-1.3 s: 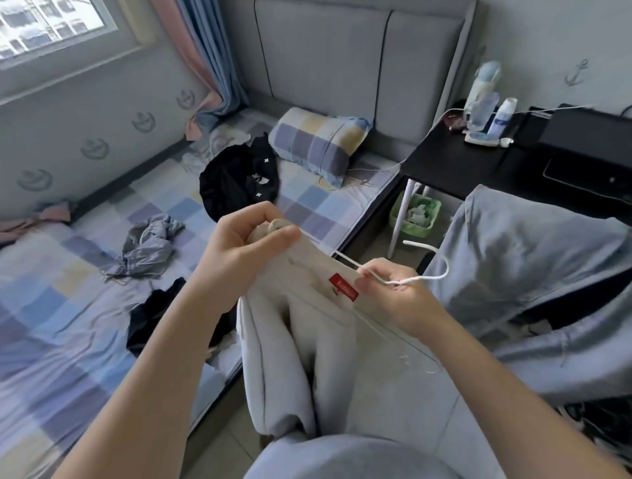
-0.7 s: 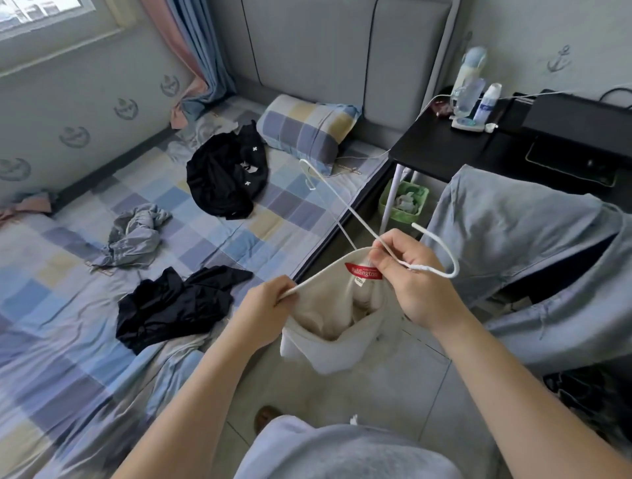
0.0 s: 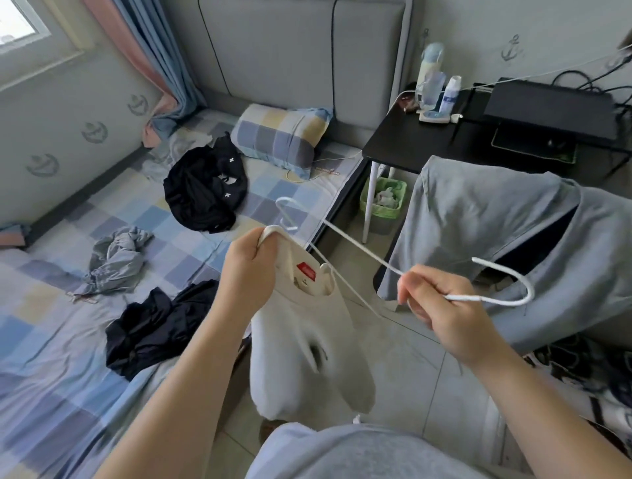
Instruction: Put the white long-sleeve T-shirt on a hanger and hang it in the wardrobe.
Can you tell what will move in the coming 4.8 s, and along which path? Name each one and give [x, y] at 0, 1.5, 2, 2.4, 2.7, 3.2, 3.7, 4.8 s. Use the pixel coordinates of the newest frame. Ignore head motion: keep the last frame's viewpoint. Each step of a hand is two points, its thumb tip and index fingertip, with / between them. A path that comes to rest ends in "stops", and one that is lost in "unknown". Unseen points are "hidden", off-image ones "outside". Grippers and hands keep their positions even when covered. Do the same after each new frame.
white long-sleeve T-shirt: [306, 336] [343, 340] [353, 329] [331, 325] [323, 341] [309, 331] [285, 330] [324, 343]
white wire hanger: [410, 277] [367, 280] [403, 275] [402, 263] [375, 238] [326, 215] [296, 228] [353, 272]
left hand: [268, 233]/[267, 257] [317, 244]/[327, 256] [350, 269]/[343, 244] [353, 259]/[338, 267] [338, 253]/[329, 267] [291, 241]/[289, 256] [267, 254]/[266, 269] [280, 302]/[288, 296]
right hand: [407, 275]/[404, 304] [348, 268]/[359, 298] [383, 263]/[390, 293] [401, 232]/[396, 265] [414, 209]/[388, 227] [338, 285]/[343, 277] [338, 318]/[354, 321] [347, 289]/[353, 283]

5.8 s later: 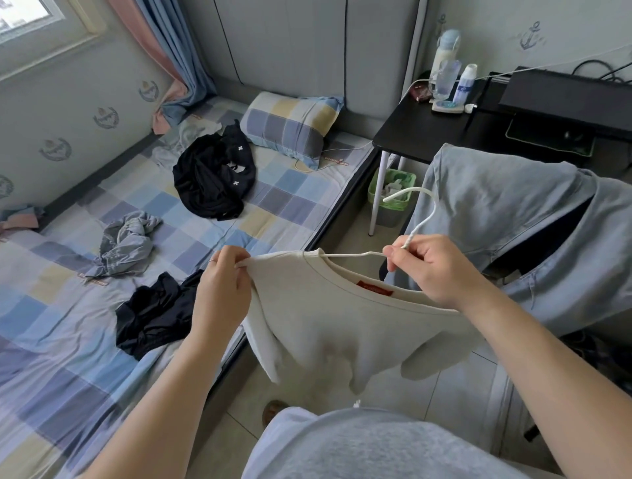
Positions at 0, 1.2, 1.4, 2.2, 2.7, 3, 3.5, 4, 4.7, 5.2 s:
white long-sleeve T-shirt: [341, 326] [347, 353] [353, 353] [325, 315] [338, 328] [343, 327] [357, 331] [382, 328] [447, 358] [501, 378]
white wire hanger: [395, 253] [388, 274] [377, 272] [306, 220] [329, 223] [340, 224] [389, 256] [445, 243] [514, 309] outside
left hand: [235, 271]/[246, 260] [298, 282]/[296, 285] [284, 279]/[294, 279] [219, 261]/[232, 253] [241, 257]/[258, 250] [253, 256]/[266, 249] [290, 263]/[304, 265] [277, 253]/[284, 243] [406, 257]/[416, 266] [541, 246]/[535, 256]
right hand: [388, 247]/[393, 271] [373, 270]/[380, 292] [368, 279]/[371, 283] [424, 274]/[434, 268] [428, 272]/[426, 260] [442, 275]/[436, 265] [411, 279]/[410, 284] [470, 259]/[478, 290] [529, 329]/[520, 358] outside

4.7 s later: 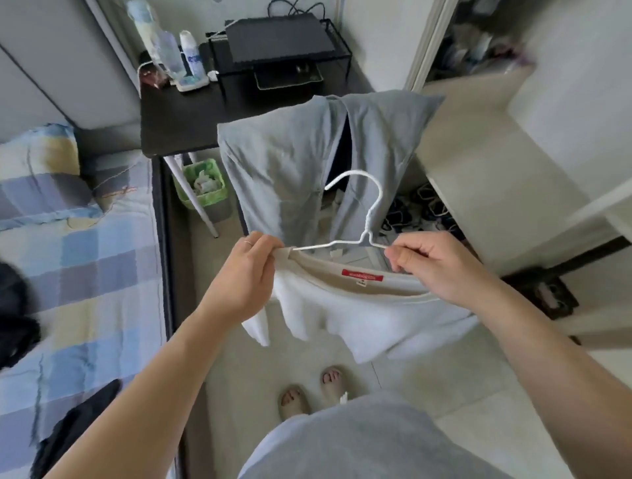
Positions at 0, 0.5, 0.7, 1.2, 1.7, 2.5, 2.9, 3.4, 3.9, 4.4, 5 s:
white long-sleeve T-shirt: [355, 311] [394, 293] [433, 272] [555, 152] [568, 14] outside outside outside outside outside outside
white wire hanger: [366, 238] [459, 199] [540, 149] outside outside hidden hidden hidden hidden outside outside
left hand: [265, 255]/[279, 256] [348, 177]/[350, 187] [416, 128]/[418, 142] [526, 102]/[538, 81] [557, 44]/[556, 45] outside outside outside outside outside outside
right hand: [387, 249]/[394, 271] [511, 295]/[517, 320] [566, 255]/[563, 272] outside outside unknown

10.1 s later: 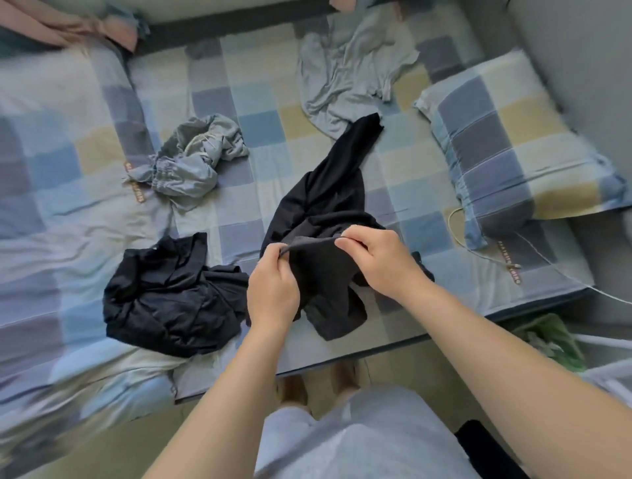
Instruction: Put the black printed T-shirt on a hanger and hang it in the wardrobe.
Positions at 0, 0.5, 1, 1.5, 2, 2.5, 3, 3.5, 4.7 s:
black printed T-shirt: [326, 237] [380, 247] [381, 227] [377, 255] [422, 225] [379, 261] [386, 248] [407, 270] [431, 306]
left hand: [280, 251]/[292, 250] [356, 181]/[336, 159] [326, 126]/[365, 116] [339, 139]/[332, 157] [397, 186]/[415, 197] [336, 163]/[349, 155] [344, 157]/[350, 158] [439, 182]/[448, 178] [475, 265]/[441, 244]
right hand: [337, 238]/[337, 249] [417, 39]/[404, 75] [385, 208]/[384, 159] [422, 97]/[413, 134] [510, 5]/[469, 8] [383, 330]/[403, 229] [466, 181]/[474, 180] [530, 69]/[515, 50] [440, 122]/[428, 139]

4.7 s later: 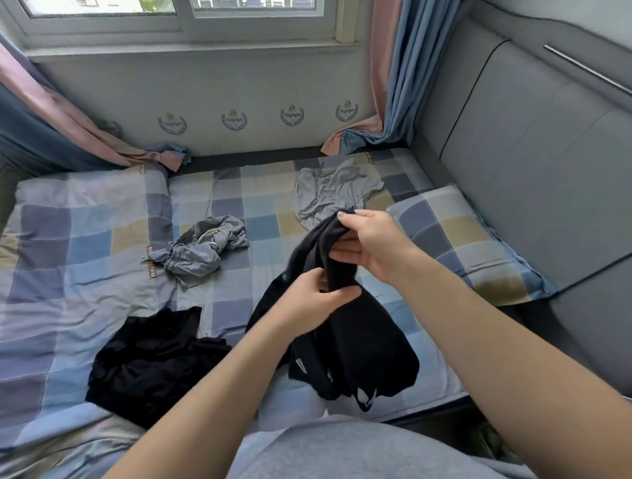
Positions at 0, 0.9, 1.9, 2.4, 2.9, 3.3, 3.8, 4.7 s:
black printed T-shirt: [346, 321] [296, 312] [337, 272] [313, 300] [290, 324] [315, 298] [373, 299] [366, 287]
left hand: [361, 288]/[352, 283] [291, 224]/[304, 225] [324, 311]/[311, 301] [287, 246]/[296, 256] [284, 226]/[284, 233] [261, 223]/[269, 234] [346, 257]/[342, 248] [344, 318]/[339, 271]
right hand: [339, 214]/[332, 222] [307, 318]/[321, 309] [366, 213]/[355, 216] [365, 224]/[355, 223] [283, 325]/[304, 276] [347, 238]/[342, 252] [385, 192]/[372, 196] [392, 198]/[376, 210]

